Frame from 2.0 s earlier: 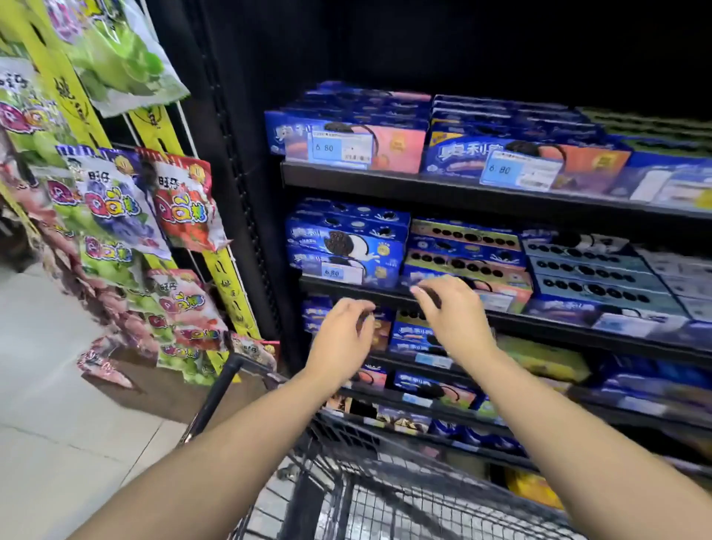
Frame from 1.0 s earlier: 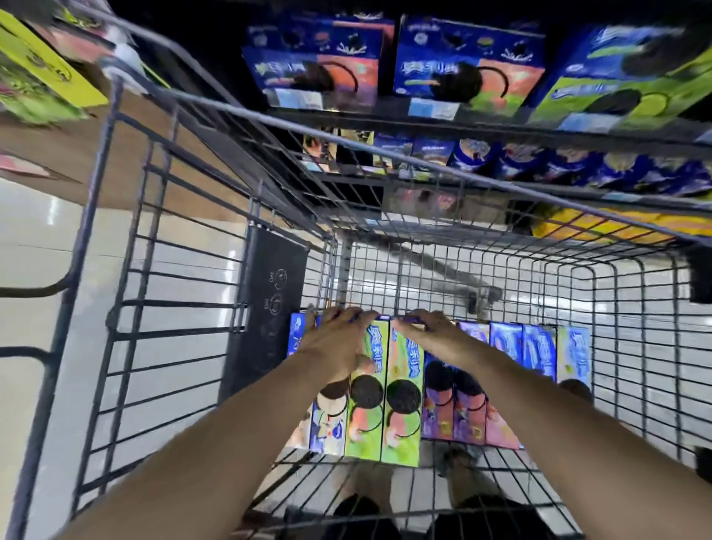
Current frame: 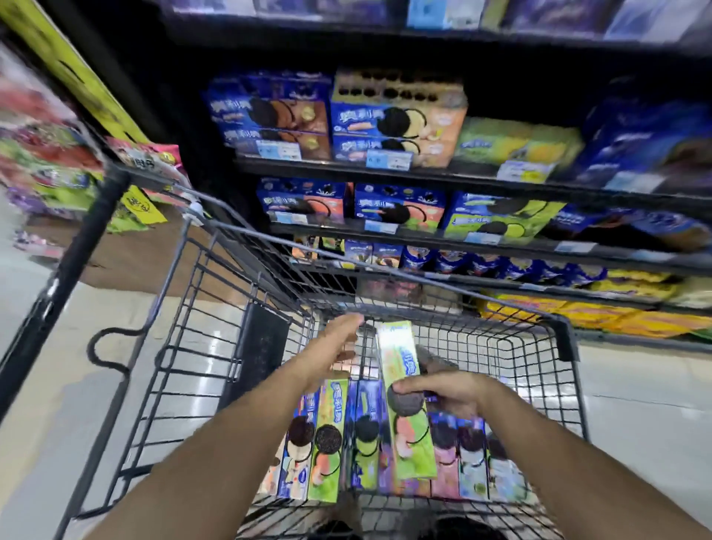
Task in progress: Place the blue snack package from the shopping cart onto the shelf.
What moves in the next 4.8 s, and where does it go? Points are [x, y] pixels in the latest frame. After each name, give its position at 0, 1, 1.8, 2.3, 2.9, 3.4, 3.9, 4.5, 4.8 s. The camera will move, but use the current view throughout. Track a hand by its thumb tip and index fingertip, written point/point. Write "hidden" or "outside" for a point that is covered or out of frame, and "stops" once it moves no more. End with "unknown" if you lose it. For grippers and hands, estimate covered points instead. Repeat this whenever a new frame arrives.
green and blue Oreo box: [405, 401] [527, 62] outside outside outside stops
green and blue Oreo box: [329, 440] [329, 440] [329, 440] [329, 440] [329, 440] [329, 440] [329, 440] [309, 428] [321, 431]
left hand: [367, 321]/[361, 320] [409, 40]/[381, 56] outside outside outside [347, 200]/[353, 194] [309, 402]/[312, 367] stops
right hand: [393, 395]/[394, 371] [623, 125]/[606, 71] outside outside outside [404, 217]/[405, 220] [334, 383]/[352, 368] [315, 408]/[335, 387] [320, 449]/[351, 411]

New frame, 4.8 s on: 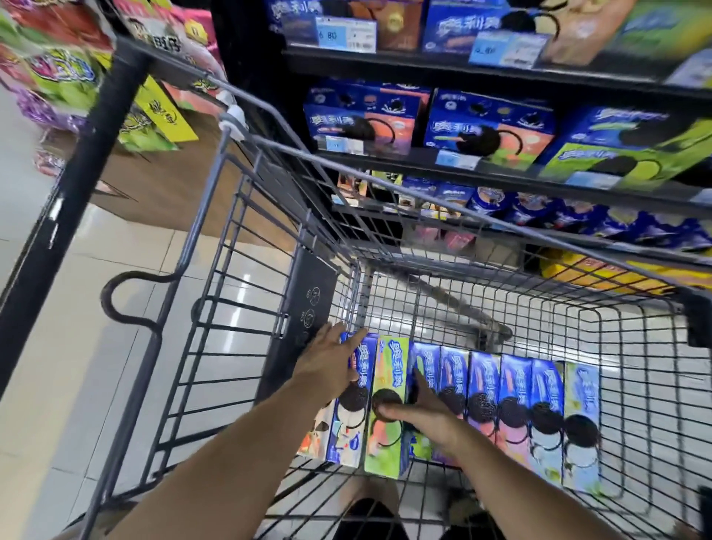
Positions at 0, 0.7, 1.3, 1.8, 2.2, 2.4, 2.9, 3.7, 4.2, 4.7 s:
green and blue Oreo box: [387, 405] hidden hidden hidden hidden hidden hidden outside stops
left hand: [355, 366]/[363, 322] [624, 61]/[517, 100] unknown
right hand: [376, 418]/[406, 375] outside/[627, 179] unknown

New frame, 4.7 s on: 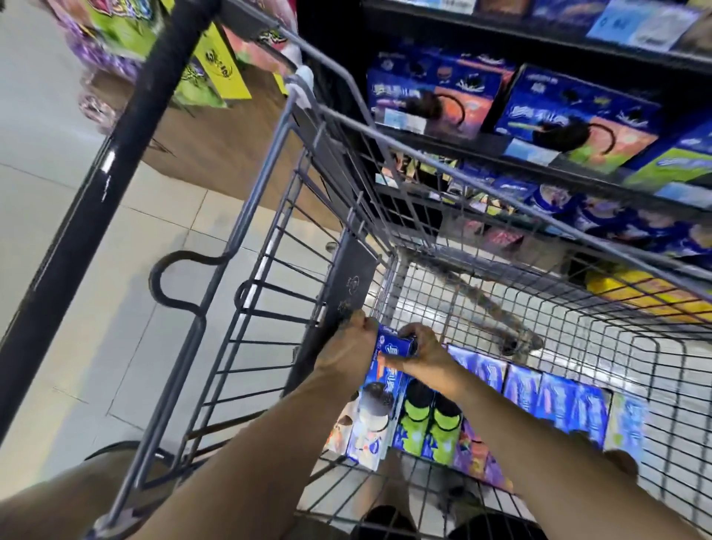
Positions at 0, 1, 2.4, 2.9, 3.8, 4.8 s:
blue and white Oreo box with teal side: [376, 399] outside hidden hidden hidden hidden
left hand: [357, 350]/[368, 322] outside unknown
right hand: [381, 360]/[397, 336] outside unknown

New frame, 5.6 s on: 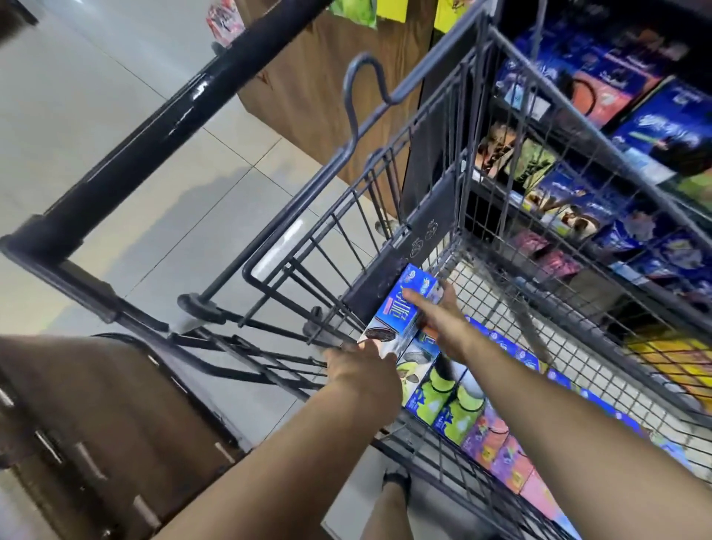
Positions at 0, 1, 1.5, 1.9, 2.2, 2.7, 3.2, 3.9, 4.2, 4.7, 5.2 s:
blue and white Oreo Thins box: [398, 314] outside hidden hidden hidden hidden hidden hidden hidden hidden hidden
left hand: [378, 390]/[387, 348] outside unknown
right hand: [399, 292]/[429, 276] outside unknown

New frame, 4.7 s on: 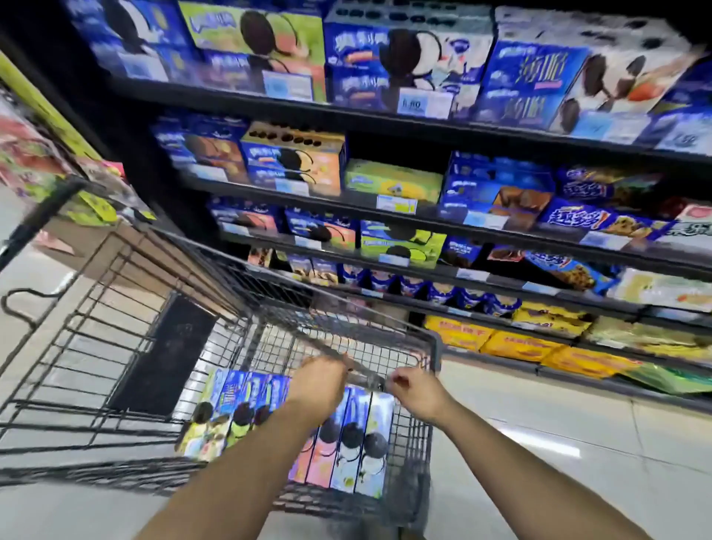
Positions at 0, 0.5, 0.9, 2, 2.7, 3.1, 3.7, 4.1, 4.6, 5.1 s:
pale blue and green Oreo box: [376, 443] [376, 443] [366, 428] [346, 425] [394, 339] [613, 304] outside outside outside [705, 91]
left hand: [337, 378]/[347, 371] [346, 434]/[351, 389] [344, 433]/[350, 384] [342, 349]/[345, 347] [329, 279]/[328, 295] [517, 263]/[477, 267] outside/[706, 202] outside outside [700, 73]/[708, 15]
right hand: [389, 385]/[390, 391] [381, 382]/[377, 389] [360, 376]/[370, 397] [337, 391]/[340, 377] [440, 370]/[434, 358] [711, 310]/[637, 313] outside outside outside outside

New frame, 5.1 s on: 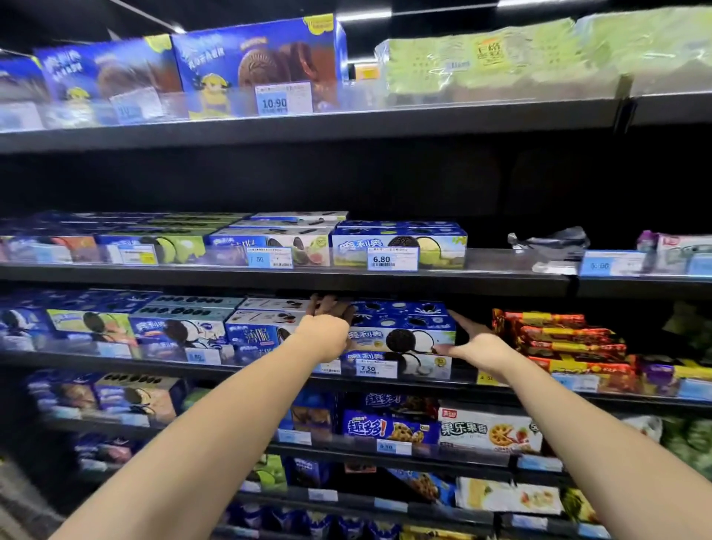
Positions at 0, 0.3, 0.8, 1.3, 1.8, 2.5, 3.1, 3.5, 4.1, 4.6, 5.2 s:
pale blue and green Oreo box: [398, 335] [396, 335] [396, 333] [398, 336] [382, 337] stops
blue Oreo box with light blue end: outside outside outside outside outside outside outside outside outside outside [289, 521]
left hand: [350, 336]/[351, 305] [349, 334]/[350, 301] [353, 337]/[351, 301] [352, 340]/[352, 302] [286, 419]/[293, 389] outside outside outside outside outside [262, 462]/[250, 448]
right hand: [433, 348]/[447, 308] [433, 350]/[446, 310] [436, 348]/[446, 309] [435, 349]/[449, 315] [415, 403]/[428, 379] outside outside outside outside outside outside

